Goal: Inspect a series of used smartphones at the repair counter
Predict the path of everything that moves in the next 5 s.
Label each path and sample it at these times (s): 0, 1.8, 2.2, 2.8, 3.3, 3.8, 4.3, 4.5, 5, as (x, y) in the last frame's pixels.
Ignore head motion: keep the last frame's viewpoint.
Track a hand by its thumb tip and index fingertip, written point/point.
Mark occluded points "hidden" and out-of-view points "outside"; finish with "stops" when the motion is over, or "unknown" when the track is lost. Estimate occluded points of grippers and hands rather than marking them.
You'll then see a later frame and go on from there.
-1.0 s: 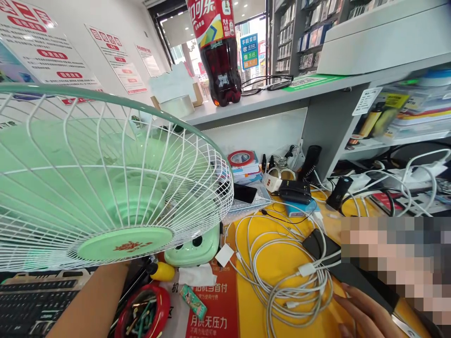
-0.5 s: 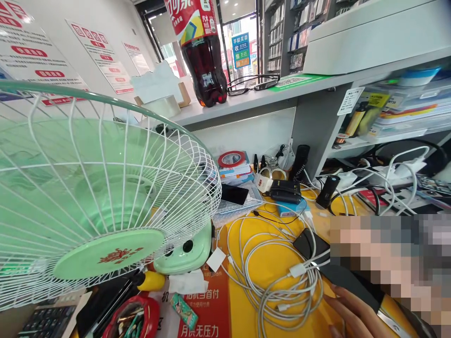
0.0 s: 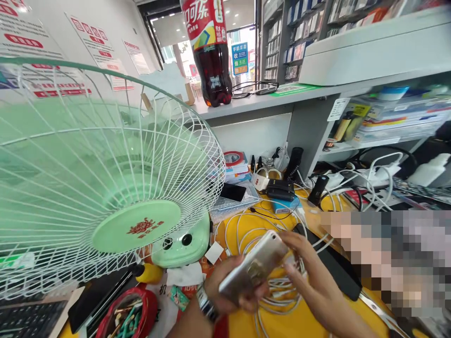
white and gold smartphone with ring holder: (254, 268) (270, 254) (260, 253) (252, 255) (240, 246) (244, 247) (252, 251) (260, 258) (264, 257)
left hand: (245, 248)/(259, 253) (265, 272)/(260, 266) (254, 260)/(251, 256) (253, 256)/(256, 248) (244, 248)/(246, 241) (248, 248)/(251, 242) (252, 252)/(255, 246) (258, 257)/(259, 254) (262, 257)/(260, 253)
right hand: (286, 262)/(280, 240) (280, 226)/(263, 220) (273, 228)/(262, 225) (267, 231)/(251, 242) (318, 210)/(325, 198) (336, 209)/(345, 196) (272, 255)/(260, 234) (273, 251)/(262, 240) (272, 250)/(266, 248)

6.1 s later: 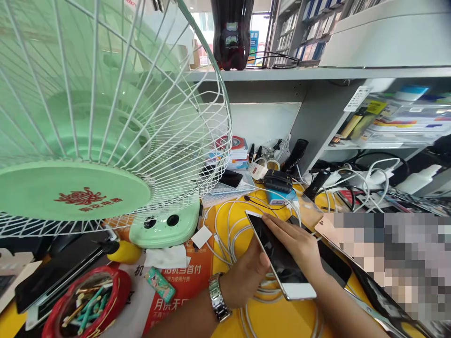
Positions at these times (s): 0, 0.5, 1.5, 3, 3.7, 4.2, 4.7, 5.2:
white and gold smartphone with ring holder: (278, 255) (254, 231) (270, 246) (265, 243) (268, 245) (274, 250) (274, 253) (275, 254)
left hand: (271, 258)/(282, 225) (254, 233)/(255, 213) (253, 247)/(270, 238) (249, 233)/(254, 229) (249, 234)/(256, 230) (255, 238)/(258, 234) (255, 238)/(260, 238) (256, 238)/(260, 239)
right hand: (278, 232)/(262, 217) (276, 234)/(271, 210) (286, 243)/(278, 238) (289, 252)/(281, 251) (287, 252)/(282, 251) (289, 259)/(288, 255) (290, 260)/(287, 258) (291, 258)/(286, 258)

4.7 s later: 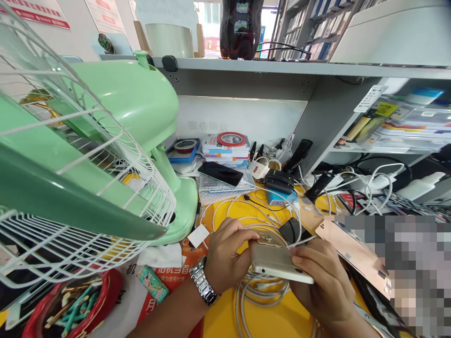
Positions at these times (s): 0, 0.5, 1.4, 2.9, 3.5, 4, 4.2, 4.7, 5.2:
white and gold smartphone with ring holder: (275, 258) (276, 259) (277, 261) (260, 256) (262, 254) (273, 253) (272, 249) (259, 236) (257, 234)
left hand: (255, 241)/(260, 241) (256, 241)/(260, 242) (256, 243)/(259, 240) (254, 247)/(260, 229) (269, 259)/(267, 250) (254, 234)/(282, 244) (250, 227)/(284, 237) (240, 219)/(270, 231) (238, 216)/(262, 221)
right hand: (291, 266)/(289, 264) (292, 263)/(287, 264) (292, 265)/(290, 263) (287, 276)/(274, 267) (281, 256)/(274, 246) (288, 222)/(279, 226) (291, 220)/(281, 222) (279, 225)/(271, 225) (275, 227)/(268, 234)

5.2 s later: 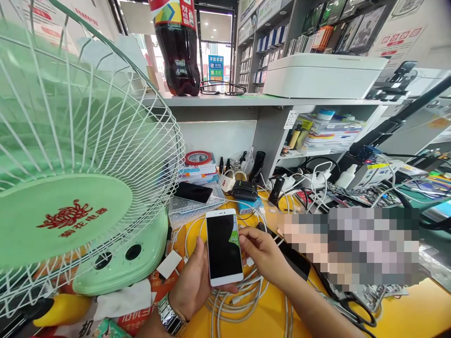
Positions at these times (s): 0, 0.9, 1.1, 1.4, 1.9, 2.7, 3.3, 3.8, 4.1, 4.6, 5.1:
white and gold smartphone with ring holder: (224, 247) (219, 245) (210, 242) (205, 236) (203, 235) (202, 235) (205, 245) (222, 244) (221, 245) (221, 249) (224, 250)
left hand: (204, 233)/(230, 233) (205, 236)/(234, 238) (196, 233)/(222, 228) (188, 229)/(208, 224) (185, 229)/(204, 224) (186, 227)/(208, 226) (204, 232)/(207, 229) (220, 249)/(210, 218) (217, 242)/(205, 219) (217, 242)/(206, 218) (221, 243)/(212, 220)
right hand: (238, 236)/(234, 244) (238, 236)/(231, 238) (239, 235)/(231, 237) (240, 235)/(233, 237) (240, 235)/(233, 238) (240, 235)/(234, 238) (239, 236)/(234, 239) (232, 250)/(228, 230) (231, 254)/(226, 228) (231, 258)/(225, 230) (235, 256)/(225, 244)

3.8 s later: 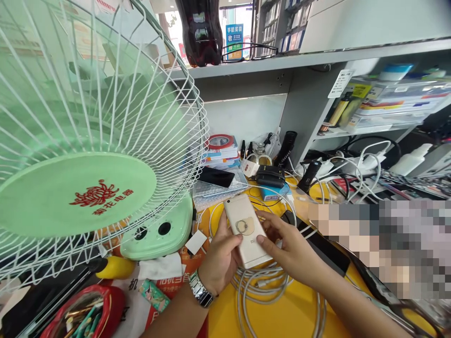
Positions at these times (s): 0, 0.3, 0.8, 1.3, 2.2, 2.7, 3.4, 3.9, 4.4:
white and gold smartphone with ring holder: (247, 230) (246, 230) (246, 234) (250, 236) (249, 233) (246, 231) (262, 241) stops
left hand: (246, 234)/(234, 203) (242, 228)/(229, 203) (242, 227)/(230, 203) (247, 228)/(236, 205) (245, 228)/(233, 202) (240, 223)/(231, 204) (241, 227)/(252, 218) (243, 228)/(254, 217) (243, 229)/(256, 219)
right hand: (258, 236)/(253, 216) (257, 241)/(252, 214) (257, 244)/(251, 216) (261, 242)/(251, 230) (263, 240)/(247, 240) (256, 247)/(251, 219) (277, 241)/(263, 240) stops

